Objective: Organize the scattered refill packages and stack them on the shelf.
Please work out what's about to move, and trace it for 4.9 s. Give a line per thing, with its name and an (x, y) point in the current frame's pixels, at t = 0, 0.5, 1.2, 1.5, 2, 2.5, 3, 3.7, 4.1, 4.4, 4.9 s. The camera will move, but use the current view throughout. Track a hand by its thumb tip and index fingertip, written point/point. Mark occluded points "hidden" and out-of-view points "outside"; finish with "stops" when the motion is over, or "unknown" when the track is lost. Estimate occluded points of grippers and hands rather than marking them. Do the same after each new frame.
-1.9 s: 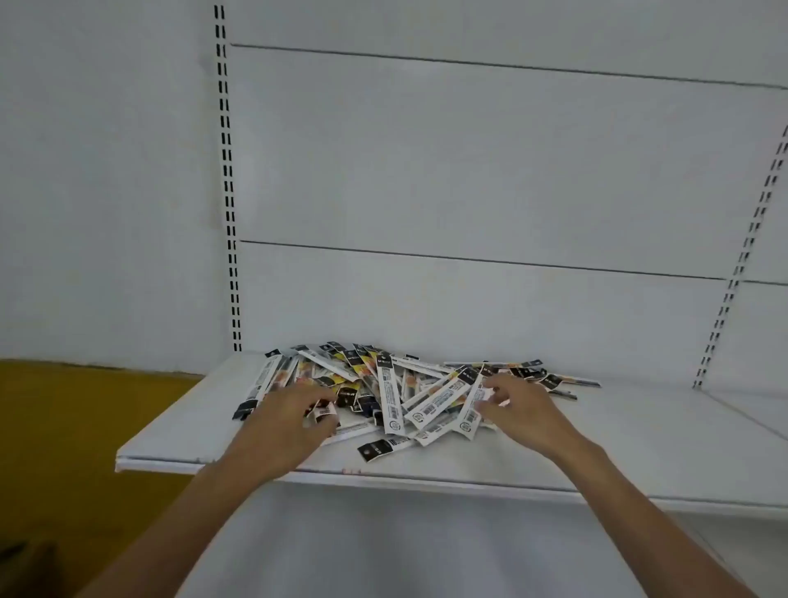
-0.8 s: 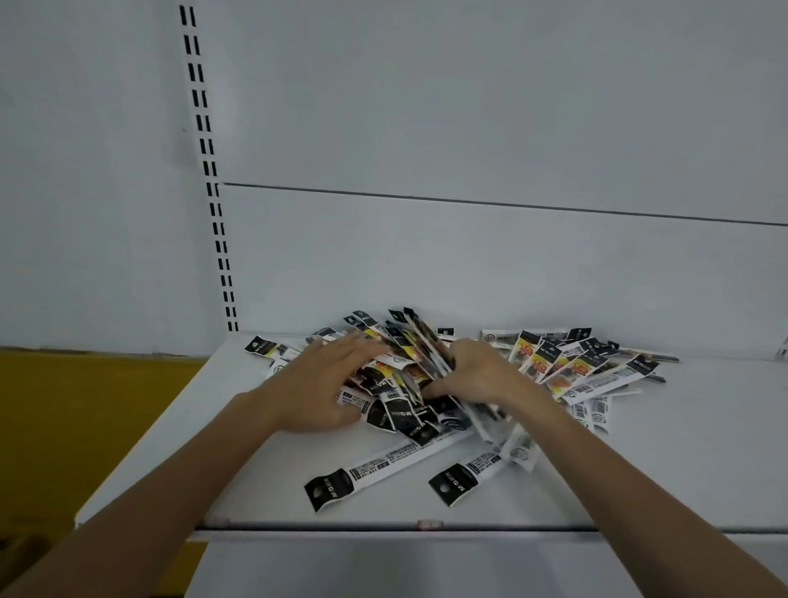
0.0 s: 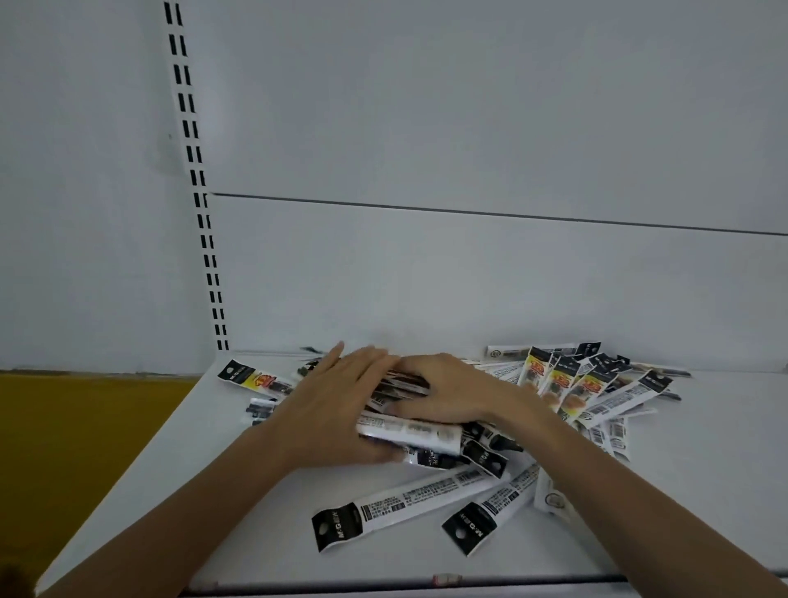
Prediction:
pile of refill packages: (394, 407) (404, 417) (363, 406) (335, 409) (345, 401) (386, 422) (389, 421) (359, 421) (365, 419) (372, 415) (343, 413)
handful of refill packages: (579, 385) (579, 385) (579, 385) (579, 385) (579, 385) (579, 385) (579, 385) (579, 385) (579, 385) (552, 395) (546, 393)
left hand: (412, 457)/(402, 351) (420, 458)/(409, 366) (367, 435)/(353, 340) (278, 377)/(259, 363) (365, 452)/(335, 326) (406, 480)/(394, 353) (438, 474)/(405, 387) (423, 472)/(380, 384) (415, 468)/(390, 360) (424, 460)/(399, 367) (492, 418)/(446, 377)
right hand: (383, 405)/(376, 378) (422, 373)/(416, 370) (385, 432)/(374, 364) (362, 451)/(357, 359) (357, 437)/(335, 350) (409, 436)/(410, 400) (415, 380)/(447, 374) (351, 382)/(339, 373) (390, 358)/(374, 362) (499, 379)/(471, 356) (555, 417)/(502, 354)

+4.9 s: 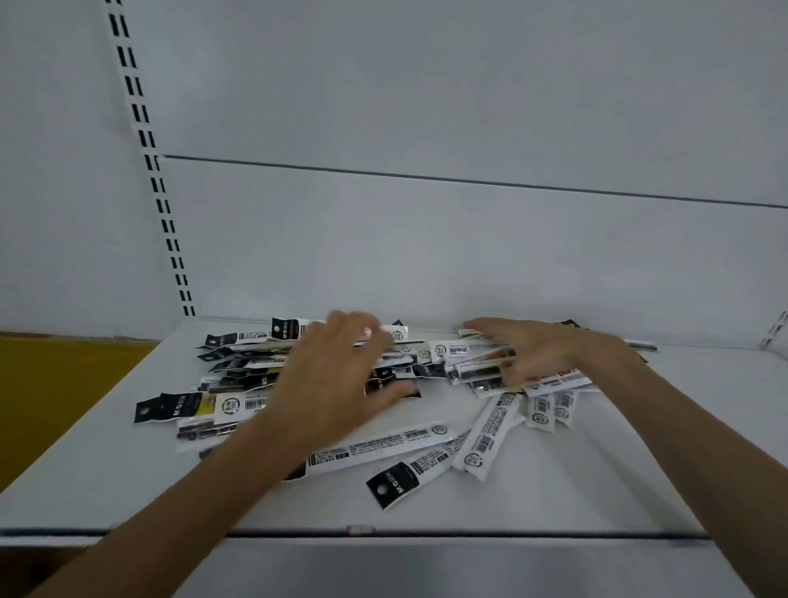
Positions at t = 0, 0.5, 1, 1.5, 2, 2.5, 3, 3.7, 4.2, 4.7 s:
pile of refill packages: (283, 376) (297, 382) (292, 373) (299, 378) (311, 373) (334, 387) (334, 387) (334, 387) (334, 387) (288, 388)
white refill package: (369, 448) (369, 448) (369, 448) (421, 428) (374, 418) (368, 445) stops
white refill package: (425, 465) (449, 416) (365, 385) hidden hidden hidden hidden hidden hidden hidden
handful of refill packages: (499, 364) (492, 336) (369, 262) (341, 326) (341, 326) (341, 326) (341, 326) (341, 326) hidden hidden
bunch of white refill packages: hidden (573, 400) (573, 400) (573, 400) (573, 400) (573, 400) (598, 419) (601, 358) (361, 316) (266, 392)
few yellow and black refill packages: hidden hidden (607, 349) (607, 349) (607, 349) (607, 349) (609, 372) (658, 290) (495, 281) (291, 281)
left hand: (420, 383)/(389, 345) (434, 423)/(443, 409) (313, 385)/(348, 349) (398, 452)/(381, 425) (350, 421)/(372, 406) (549, 435)/(520, 359) (571, 426)/(527, 382) (576, 342)/(566, 321) (394, 311)/(389, 285) (372, 408)/(354, 332)
right hand: (505, 387)/(461, 325) (477, 352)/(487, 342) (368, 291)/(369, 272) (364, 290)/(374, 263) (487, 353)/(503, 345) (544, 332)/(529, 315) (574, 360)/(553, 355) (630, 284)/(628, 284) (468, 262)/(472, 275) (290, 267)/(297, 280)

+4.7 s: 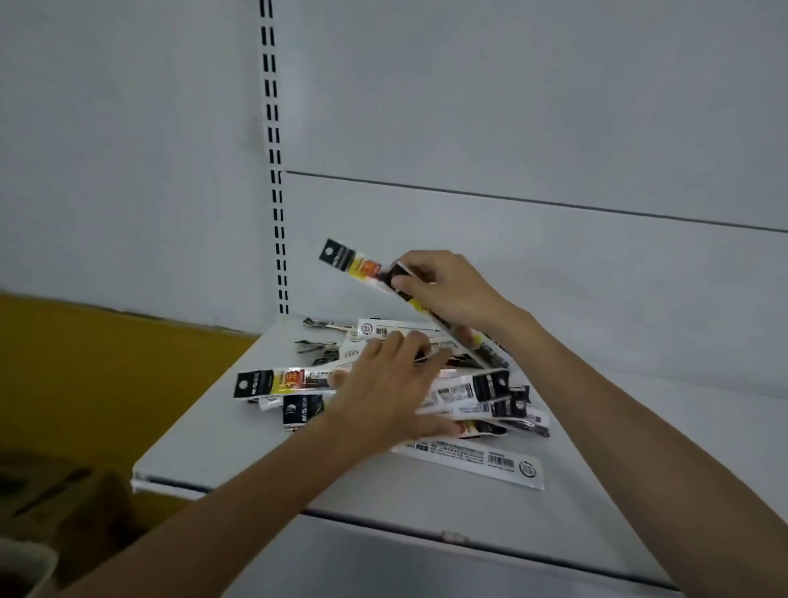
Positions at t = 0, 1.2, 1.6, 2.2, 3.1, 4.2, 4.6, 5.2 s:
pile of refill packages: (394, 388) (386, 403) (414, 388) (407, 389) (412, 389) (424, 396) (420, 390) (426, 384)
few yellow and black refill packages: (406, 290) (429, 357) hidden hidden hidden hidden hidden hidden
left hand: (461, 419)/(444, 344) (338, 392)/(294, 321) (410, 377)/(364, 316) (367, 312)/(367, 322) (331, 292)/(330, 304) (393, 339)/(356, 300) (440, 470)/(459, 389) (448, 464)/(437, 358)
right hand: (392, 276)/(396, 289) (449, 475)/(465, 372) (411, 451)/(459, 385) (435, 370)/(472, 335) (505, 305)/(507, 317) (512, 315)/(497, 319) (467, 308)/(471, 298) (447, 356)/(434, 336)

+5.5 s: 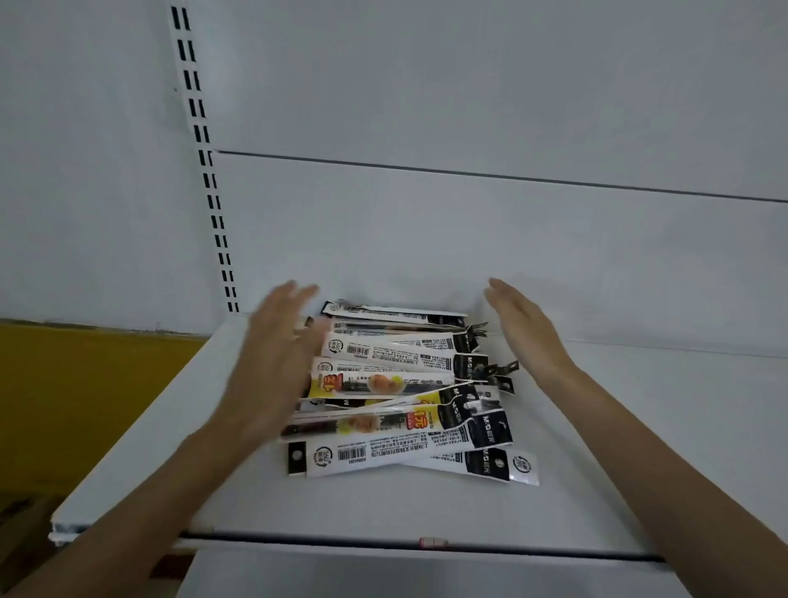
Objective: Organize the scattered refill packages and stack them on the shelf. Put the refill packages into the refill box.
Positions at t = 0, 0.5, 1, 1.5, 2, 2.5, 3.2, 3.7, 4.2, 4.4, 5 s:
pile of refill packages: (396, 388) (388, 389) (384, 404) (384, 404) (384, 404) (384, 404) (384, 404) hidden hidden hidden hidden
pair of refill packages: hidden (392, 345) (401, 341) (347, 285) (279, 301) (263, 327) (565, 299) outside outside outside outside
small bunch of refill packages: hidden hidden hidden hidden (364, 325) (379, 332) (672, 297) outside outside outside outside
left hand: (325, 303)/(314, 266) (328, 320)/(313, 318) (387, 347)/(391, 319) (338, 297)/(342, 281) (278, 308)/(284, 286) (272, 327)/(283, 313) (565, 329)/(570, 325) outside outside outside outside
right hand: (486, 289)/(485, 273) (451, 310)/(435, 321) (487, 312)/(469, 308) (419, 346)/(413, 347) (391, 327)/(395, 334) (376, 353)/(384, 348) (713, 325)/(701, 325) outside outside outside outside

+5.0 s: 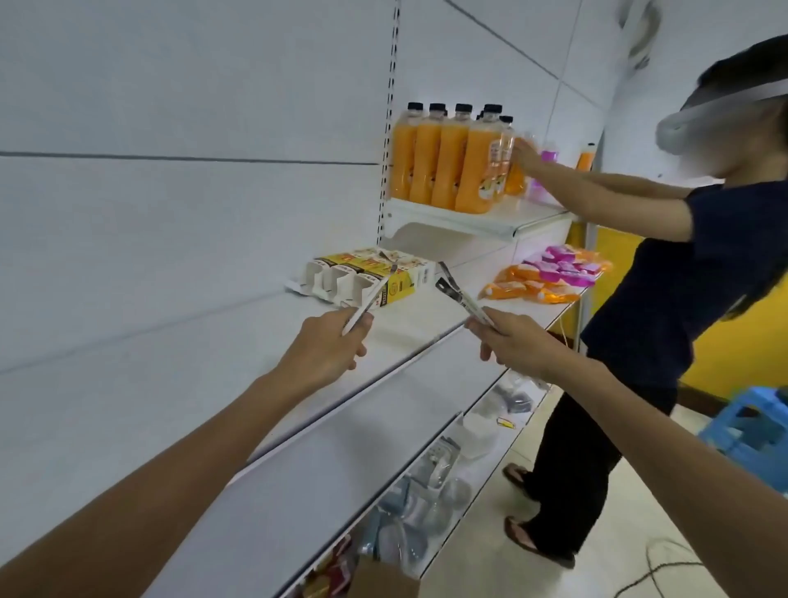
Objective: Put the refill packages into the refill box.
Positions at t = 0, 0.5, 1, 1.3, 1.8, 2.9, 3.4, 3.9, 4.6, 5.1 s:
pair of refill packages: (366, 306) (330, 263) (334, 254) (338, 201) (357, 190) (368, 176) (397, 150) hidden hidden hidden
small bunch of refill packages: (468, 302) (393, 271) (356, 276) (354, 209) (390, 187) (376, 201) hidden hidden hidden hidden
yellow and white refill box: (388, 284) (379, 292) (379, 294) (367, 272) (356, 269) (353, 272) (356, 268) (342, 270) (295, 279) (76, 391)
yellow and white refill box: (357, 276) (357, 276) (357, 276) (357, 276) (357, 276) (357, 276) (357, 276) (357, 276) (369, 273) (301, 291)
left hand: (371, 308)/(376, 319) (335, 287)/(338, 296) (345, 276)/(350, 281) (368, 219)/(353, 215) (389, 207)/(360, 200) (386, 201)/(357, 212) (395, 216)/(361, 190) (388, 236)/(320, 219) (341, 256)/(294, 230) (128, 340)/outside
right hand: (469, 319)/(470, 334) (398, 284)/(399, 275) (379, 299)/(360, 273) (371, 254)/(360, 230) (400, 218)/(378, 209) (368, 158)/(367, 170) (397, 133)/(397, 137) (382, 210)/(354, 188) (376, 285)/(360, 256) (273, 293)/(258, 262)

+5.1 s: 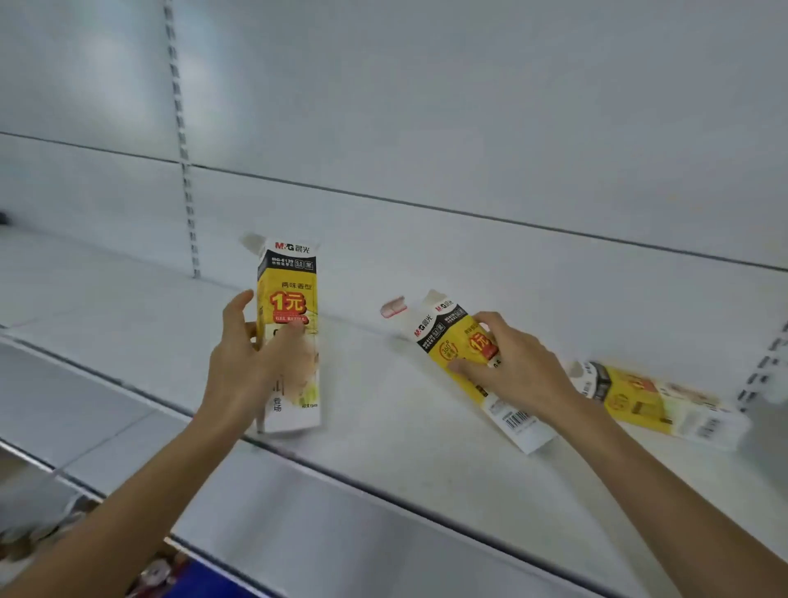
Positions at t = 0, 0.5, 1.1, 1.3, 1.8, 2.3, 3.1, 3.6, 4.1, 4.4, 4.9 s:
yellow and white refill box: (288, 335) outside outside outside outside outside outside outside outside outside outside
yellow and white refill box: (480, 370) outside outside outside outside outside outside stops
left hand: (295, 316)/(258, 284) outside outside outside outside outside outside outside outside outside outside
right hand: (446, 353)/(466, 320) outside outside outside outside outside outside outside outside outside outside

